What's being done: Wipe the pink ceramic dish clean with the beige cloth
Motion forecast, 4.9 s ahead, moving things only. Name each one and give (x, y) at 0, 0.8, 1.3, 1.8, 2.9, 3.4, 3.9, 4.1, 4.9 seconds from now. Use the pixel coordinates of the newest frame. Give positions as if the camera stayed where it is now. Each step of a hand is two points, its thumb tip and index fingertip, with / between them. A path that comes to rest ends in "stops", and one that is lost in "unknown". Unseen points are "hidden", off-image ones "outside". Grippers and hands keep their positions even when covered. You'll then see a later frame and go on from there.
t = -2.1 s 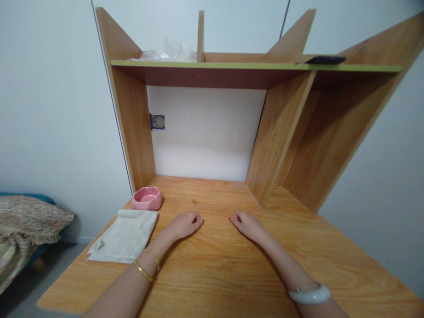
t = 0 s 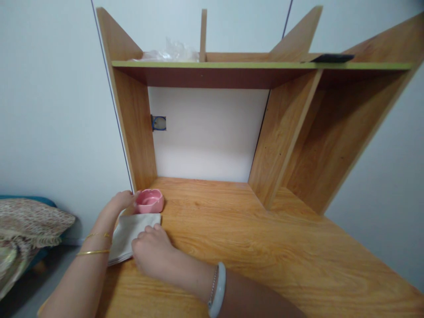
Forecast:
pink ceramic dish: (150, 201) (158, 201) (163, 200) (202, 201) (203, 212) (202, 221) (205, 220) (207, 216) (207, 214)
beige cloth: (131, 234) (230, 210) (232, 225) (229, 225) (256, 202) (240, 248) (242, 250) (243, 250) (238, 265)
right hand: (135, 258)/(138, 256) (243, 203)/(242, 208) (236, 216)/(242, 224) (231, 231)/(232, 232) (276, 178)/(274, 182) (208, 213)/(205, 213) (211, 243)/(212, 239) (211, 233)/(217, 233) (207, 237)/(213, 236)

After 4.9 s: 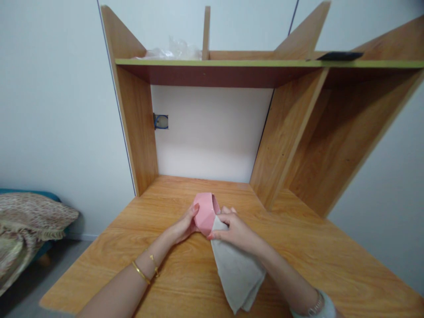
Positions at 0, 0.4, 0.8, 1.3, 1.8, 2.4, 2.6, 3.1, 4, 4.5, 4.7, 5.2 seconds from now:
beige cloth: (236, 265) (235, 263) (232, 260) (227, 259) (229, 258) (227, 260) (227, 259) (231, 260) (227, 259) (231, 258) (228, 256) (225, 260)
left hand: (197, 206)/(210, 204) (191, 202)/(215, 209) (205, 221)/(202, 191) (192, 202)/(207, 201) (191, 205)/(213, 201) (194, 201)/(208, 202) (189, 197)/(208, 202) (204, 221)/(208, 199) (189, 199)/(211, 205) (209, 223)/(205, 193) (208, 217)/(208, 197) (189, 198)/(212, 203)
right hand: (206, 236)/(212, 235) (208, 233)/(213, 235) (210, 229)/(213, 231) (207, 234)/(212, 235) (208, 227)/(215, 229) (207, 234)/(214, 234) (208, 235)/(214, 237) (209, 228)/(214, 230) (209, 234)/(212, 234) (213, 224)/(217, 228) (208, 226)/(211, 222) (210, 231)/(212, 232)

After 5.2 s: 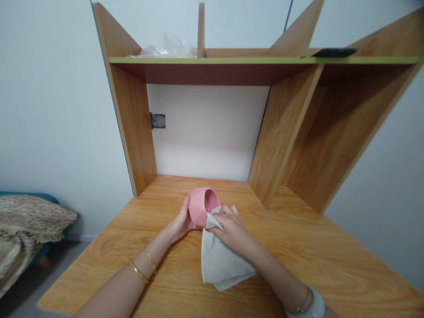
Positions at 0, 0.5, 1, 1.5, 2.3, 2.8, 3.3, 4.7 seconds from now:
left hand: (186, 196)/(209, 201) (207, 220)/(203, 191) (197, 204)/(203, 195) (184, 195)/(209, 205) (199, 211)/(206, 198) (187, 197)/(209, 203) (199, 215)/(213, 201) (201, 217)/(207, 198)

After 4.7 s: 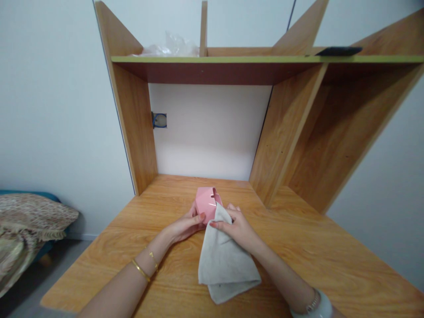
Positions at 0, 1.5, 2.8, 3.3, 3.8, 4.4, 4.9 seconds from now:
left hand: (203, 216)/(209, 198) (186, 195)/(209, 213) (189, 200)/(214, 204) (202, 212)/(203, 191) (193, 198)/(208, 202) (194, 206)/(214, 200) (201, 201)/(210, 199)
right hand: (210, 222)/(217, 227) (211, 227)/(211, 231) (213, 227)/(213, 229) (208, 225)/(211, 225) (209, 229)/(212, 230) (210, 223)/(215, 225) (204, 231)/(207, 226)

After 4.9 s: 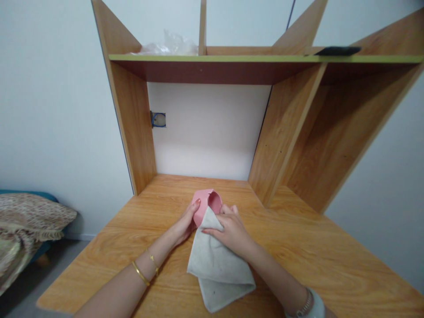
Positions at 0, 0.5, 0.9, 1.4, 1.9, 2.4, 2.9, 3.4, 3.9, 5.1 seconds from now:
beige cloth: (220, 262) (223, 262) (220, 257) (219, 260) (222, 260) (219, 256) (221, 259) (220, 252) (219, 259) (219, 259)
left hand: (200, 201)/(209, 199) (186, 194)/(207, 200) (194, 208)/(207, 198) (190, 196)/(209, 204) (187, 195)/(212, 204) (203, 210)/(201, 193) (192, 197)/(208, 203) (200, 210)/(211, 200) (199, 204)/(208, 199) (197, 201)/(208, 201)
right hand: (203, 231)/(205, 226) (212, 226)/(212, 228) (211, 221)/(215, 228) (205, 228)/(205, 225) (209, 229)/(212, 232) (207, 224)/(212, 222) (209, 228)/(212, 229) (211, 219)/(215, 221) (207, 229)/(209, 225) (209, 226)/(210, 225)

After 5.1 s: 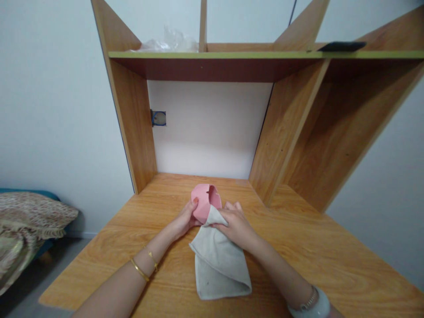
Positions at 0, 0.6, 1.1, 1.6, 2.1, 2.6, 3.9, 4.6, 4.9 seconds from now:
left hand: (197, 199)/(209, 200) (189, 195)/(214, 203) (202, 204)/(211, 201) (187, 194)/(214, 204) (202, 207)/(211, 201) (188, 193)/(210, 200) (189, 195)/(214, 206) (198, 199)/(213, 202) (191, 195)/(211, 198)

